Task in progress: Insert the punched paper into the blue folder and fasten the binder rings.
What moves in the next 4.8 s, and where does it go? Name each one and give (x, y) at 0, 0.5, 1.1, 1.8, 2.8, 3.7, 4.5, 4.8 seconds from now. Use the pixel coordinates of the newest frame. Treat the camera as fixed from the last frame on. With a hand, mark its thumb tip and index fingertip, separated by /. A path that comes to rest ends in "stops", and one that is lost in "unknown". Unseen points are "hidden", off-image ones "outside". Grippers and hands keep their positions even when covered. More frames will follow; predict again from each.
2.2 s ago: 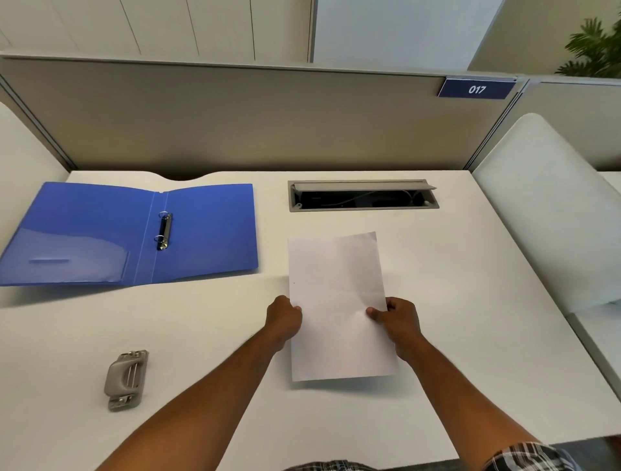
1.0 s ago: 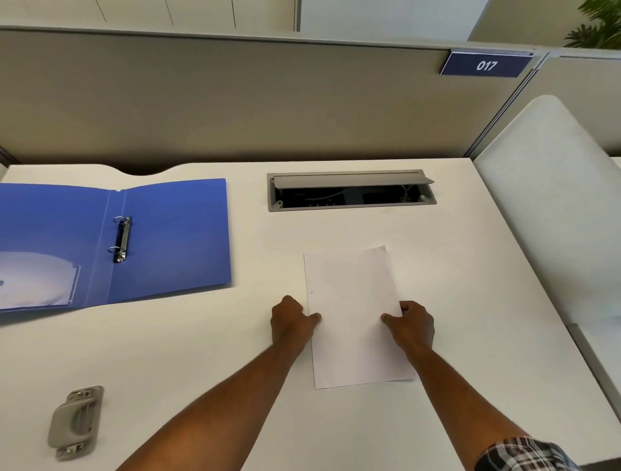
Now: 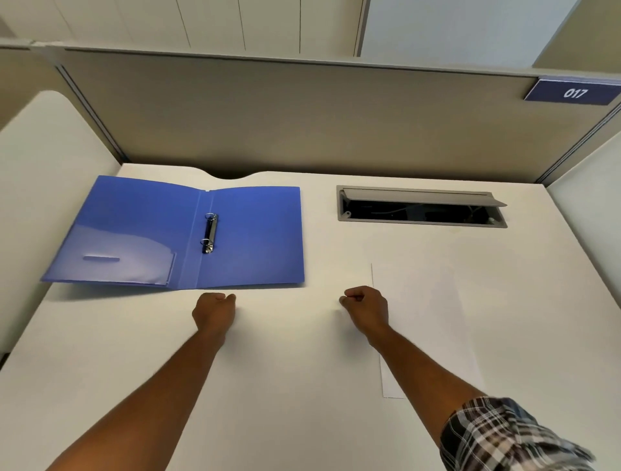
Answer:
blue ring binder: (192, 238) (192, 237) (201, 255) (223, 348) (220, 366) (228, 353) (227, 352) (224, 357)
left hand: (233, 296)/(230, 302) (134, 264)/(125, 279) (134, 285)/(124, 282) (142, 407)/(132, 399) (214, 376)/(218, 369) (240, 366)/(240, 370) (236, 371)/(239, 368) (247, 347)/(246, 337)
right hand: (342, 299)/(345, 295) (290, 255)/(296, 257) (309, 278)/(314, 274) (350, 378)/(353, 372) (274, 370)/(273, 365) (248, 360)/(248, 367) (258, 362)/(253, 363) (301, 340)/(300, 337)

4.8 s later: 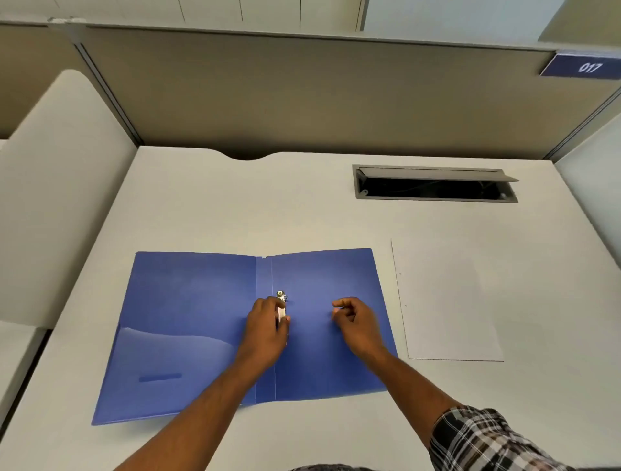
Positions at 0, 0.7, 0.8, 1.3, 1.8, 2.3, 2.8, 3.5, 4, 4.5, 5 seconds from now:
white punched paper sheets: (443, 298) (443, 298) (443, 298) (440, 296) (453, 286) (464, 261) (410, 248) (378, 257) (349, 314) (354, 321) (354, 320)
left hand: (287, 315)/(285, 306) (400, 326)/(408, 300) (400, 327)/(408, 301) (402, 327)/(409, 300) (404, 326)/(410, 300) (416, 258)/(404, 251) (366, 254)/(357, 234) (328, 268)/(328, 263) (307, 310)/(299, 304) (304, 331)/(309, 335) (313, 326)/(309, 328)
right hand: (336, 308)/(335, 305) (455, 301)/(488, 304) (455, 299)/(493, 308) (448, 278)/(464, 295) (474, 286)/(480, 278) (491, 271)/(489, 251) (430, 264)/(438, 259) (403, 275)/(408, 267) (381, 306)/(382, 300) (385, 315)/(389, 316) (392, 314)/(397, 310)

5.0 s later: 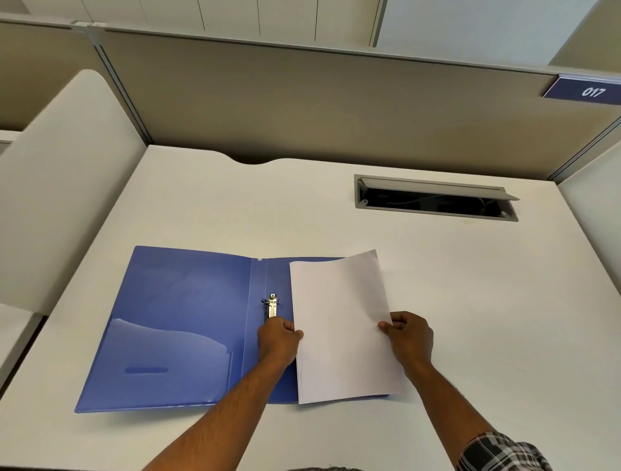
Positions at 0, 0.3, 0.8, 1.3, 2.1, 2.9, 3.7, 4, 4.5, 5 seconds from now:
white punched paper sheets: (342, 328) (347, 327) (372, 317) (369, 296) (369, 277) (368, 274) (323, 310) (322, 320) (314, 323) (312, 324)
left hand: (300, 331)/(296, 334) (303, 331)/(299, 336) (310, 323)/(306, 325) (334, 276)/(335, 268) (319, 279)/(318, 272) (314, 276)/(316, 273) (269, 301)/(274, 306) (248, 307)/(254, 308) (268, 306)/(267, 316) (267, 302)/(267, 316)
right hand: (381, 324)/(386, 321) (391, 322)/(394, 322) (409, 322)/(415, 319) (408, 298)/(411, 295) (393, 299)/(402, 290) (391, 298)/(399, 287) (349, 304)/(352, 297) (347, 316)/(348, 312) (339, 318)/(341, 314) (338, 319)/(341, 316)

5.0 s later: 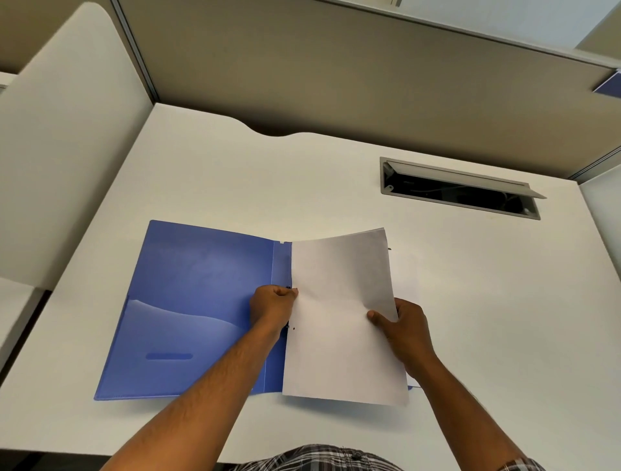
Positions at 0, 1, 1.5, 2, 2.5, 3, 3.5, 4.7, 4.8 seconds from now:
left hand: (293, 289)/(293, 304) (301, 290)/(299, 295) (301, 287)/(297, 293) (303, 288)/(298, 292) (301, 308)/(300, 310) (297, 320)/(298, 323) (293, 330)/(281, 324) (304, 335)/(299, 337) (300, 334)/(299, 335)
right hand: (371, 312)/(372, 309) (373, 315)/(376, 307) (372, 313)/(375, 304) (374, 311)/(379, 301) (377, 312)/(383, 301) stops

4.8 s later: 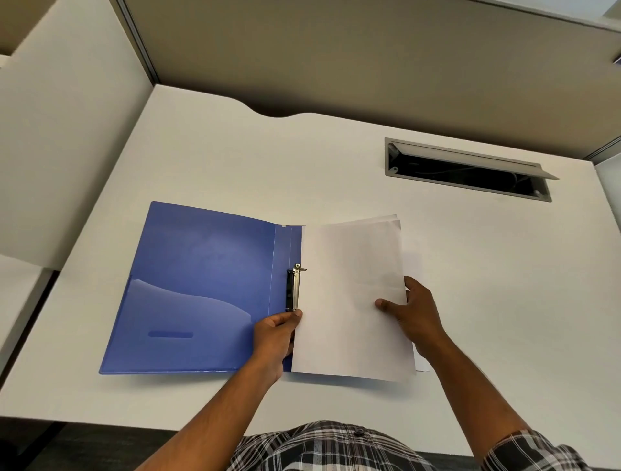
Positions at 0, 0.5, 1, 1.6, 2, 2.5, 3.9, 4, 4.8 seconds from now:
white punched paper sheets: (352, 298) (354, 296) (353, 296) (352, 297) (350, 299) (347, 299) (347, 304) (347, 304) (346, 309)
left hand: (301, 314)/(300, 316) (306, 317)/(304, 316) (304, 316)/(302, 314) (304, 312)/(300, 313) (300, 312)/(300, 313) (299, 315)/(302, 316) (301, 295)/(304, 289) (301, 297)/(304, 288) (304, 301)/(304, 289)
right hand: (374, 304)/(385, 283) (378, 300)/(387, 280) (376, 305)/(388, 281) (378, 301)/(389, 280) (376, 302)/(387, 279) (368, 303)/(380, 279) (376, 314)/(387, 294) (378, 313)/(389, 294) (399, 306)/(430, 307)

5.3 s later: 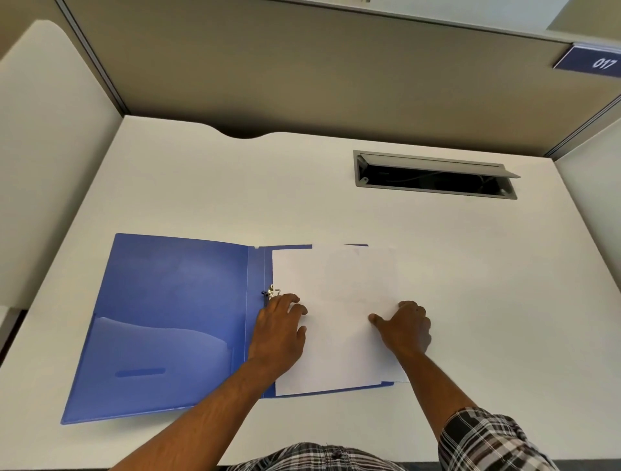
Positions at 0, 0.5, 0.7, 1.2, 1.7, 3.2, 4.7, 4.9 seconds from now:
white punched paper sheets: (382, 289) (392, 299) (396, 303) (416, 305) (472, 274) (449, 284) (411, 310) (411, 311)
left hand: (303, 331)/(304, 312) (312, 326)/(312, 301) (309, 328)/(310, 302) (309, 328)/(311, 303) (310, 328)/(312, 302) (332, 264)/(329, 245) (315, 276)/(312, 273) (315, 276)/(313, 272)
right hand: (372, 316)/(402, 309) (377, 316)/(398, 305) (385, 318)/(391, 312) (415, 306)/(419, 300) (457, 289)/(462, 288) (399, 283)/(415, 266) (397, 288)/(401, 279) (397, 288)/(401, 279)

